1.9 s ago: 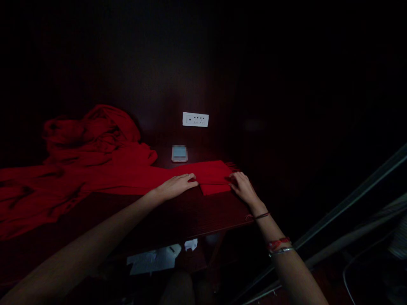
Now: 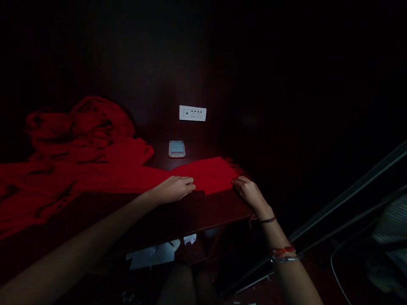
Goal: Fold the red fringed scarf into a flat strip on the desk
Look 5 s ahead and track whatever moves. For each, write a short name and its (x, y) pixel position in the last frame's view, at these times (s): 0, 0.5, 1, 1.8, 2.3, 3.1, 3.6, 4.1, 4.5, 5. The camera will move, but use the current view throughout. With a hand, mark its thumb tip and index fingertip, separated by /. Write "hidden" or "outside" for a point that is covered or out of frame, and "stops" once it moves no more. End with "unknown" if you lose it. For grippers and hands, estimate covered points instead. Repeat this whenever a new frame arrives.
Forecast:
left hand: (192, 189)/(191, 190) (195, 195)/(193, 194) (210, 179)/(217, 178) (197, 158)/(197, 158) (192, 192)/(198, 183) (183, 182)/(182, 183) (179, 192)/(182, 195) (180, 199)/(180, 199) (203, 188)/(210, 187) (203, 182)/(207, 181)
right hand: (235, 184)/(229, 183) (236, 185)/(230, 184) (235, 185)/(230, 186) (235, 186)/(231, 185) (234, 185)/(231, 183) (218, 182)/(216, 182) (220, 190)/(217, 191) (220, 191)/(217, 192) (219, 191)/(218, 194) (218, 192)/(215, 192)

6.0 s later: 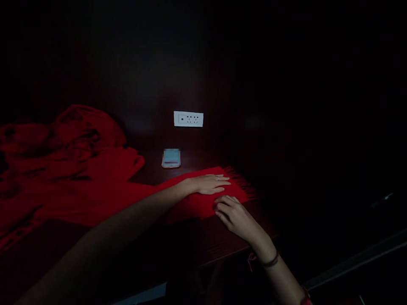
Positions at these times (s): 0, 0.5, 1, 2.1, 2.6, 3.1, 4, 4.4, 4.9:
red fringed scarf: (126, 195) (127, 199) (129, 200) (122, 197) (120, 191) (126, 197) (120, 203) (124, 206) (129, 195)
left hand: (223, 189)/(230, 185) (216, 180)/(222, 174) unknown
right hand: (217, 212)/(214, 214) (221, 196)/(217, 194) (224, 195)/(232, 185) (198, 193)/(216, 179) (205, 190)/(223, 179) (188, 185)/(200, 170) (178, 188)/(185, 176) (183, 182)/(188, 172) unknown

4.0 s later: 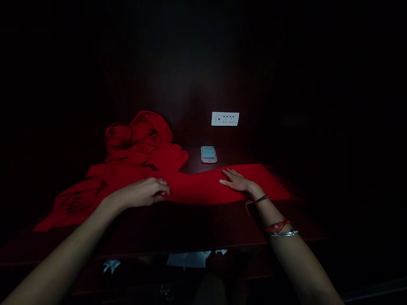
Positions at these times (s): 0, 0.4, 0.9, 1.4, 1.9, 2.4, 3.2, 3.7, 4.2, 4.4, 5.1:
red fringed scarf: (178, 186) (179, 189) (180, 181) (179, 183) (176, 176) (175, 175) (175, 175) (176, 175) (177, 176) stops
left hand: (165, 194)/(166, 198) (185, 171)/(185, 167) (178, 163)/(176, 164) (169, 162)/(163, 166) (198, 198)/(205, 188) (192, 191)/(200, 188) (188, 187)/(192, 188) (194, 192)/(193, 192) (192, 192)/(192, 190) (189, 189)/(192, 189) (193, 198)/(195, 199)

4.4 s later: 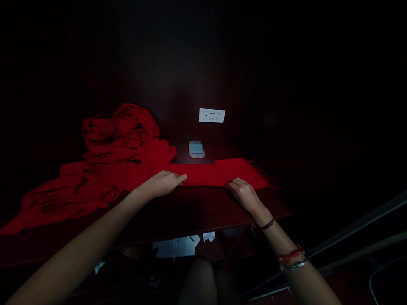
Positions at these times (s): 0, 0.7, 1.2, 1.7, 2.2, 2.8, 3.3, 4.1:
left hand: (178, 182)/(181, 182) (182, 190)/(183, 191) (185, 189)/(183, 191) (183, 192)/(184, 188) (177, 188)/(179, 186) (165, 184)/(165, 185) (137, 180)/(147, 176) (146, 186)/(153, 180)
right hand: (228, 187)/(227, 189) (228, 193)/(224, 191) (209, 194)/(210, 195) (199, 191)/(199, 192) (190, 193)/(192, 189) (184, 191)/(184, 186) (183, 183)/(183, 186) (180, 179)/(178, 182)

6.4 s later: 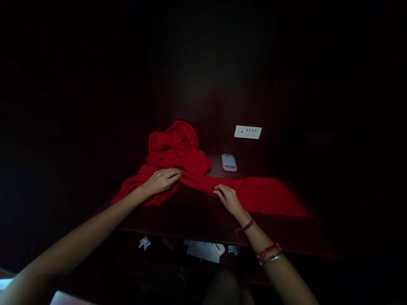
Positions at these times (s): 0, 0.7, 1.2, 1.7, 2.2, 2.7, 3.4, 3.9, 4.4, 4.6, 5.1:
red fringed scarf: (200, 183) (198, 189) (198, 190) (199, 186) (207, 193) (203, 189) stops
left hand: (176, 179)/(181, 178) (165, 193)/(170, 190) (161, 184)/(166, 178) (143, 154)/(149, 150) (215, 187)/(214, 179) (218, 198)/(217, 187) (226, 195)/(224, 182) (235, 193)/(231, 182) (208, 190)/(203, 181) (239, 190)/(234, 181) (200, 189)/(193, 180)
right hand: (215, 191)/(214, 192) (218, 208)/(214, 209) (220, 206)/(217, 207) (217, 205)/(216, 208) (247, 192)/(248, 183) (252, 198)/(253, 189) (239, 188)/(240, 180) (240, 184)/(241, 177) stops

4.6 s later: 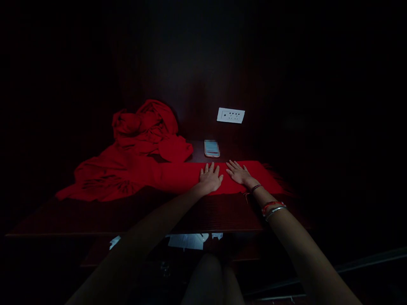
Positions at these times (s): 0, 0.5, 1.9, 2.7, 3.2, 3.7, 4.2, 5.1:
left hand: (222, 176)/(217, 167) (180, 177)/(172, 168) (190, 182)/(189, 172) (186, 196)/(201, 190) (193, 192)/(197, 191) (194, 191)/(194, 192) (195, 193)/(193, 194) (179, 191)/(177, 190)

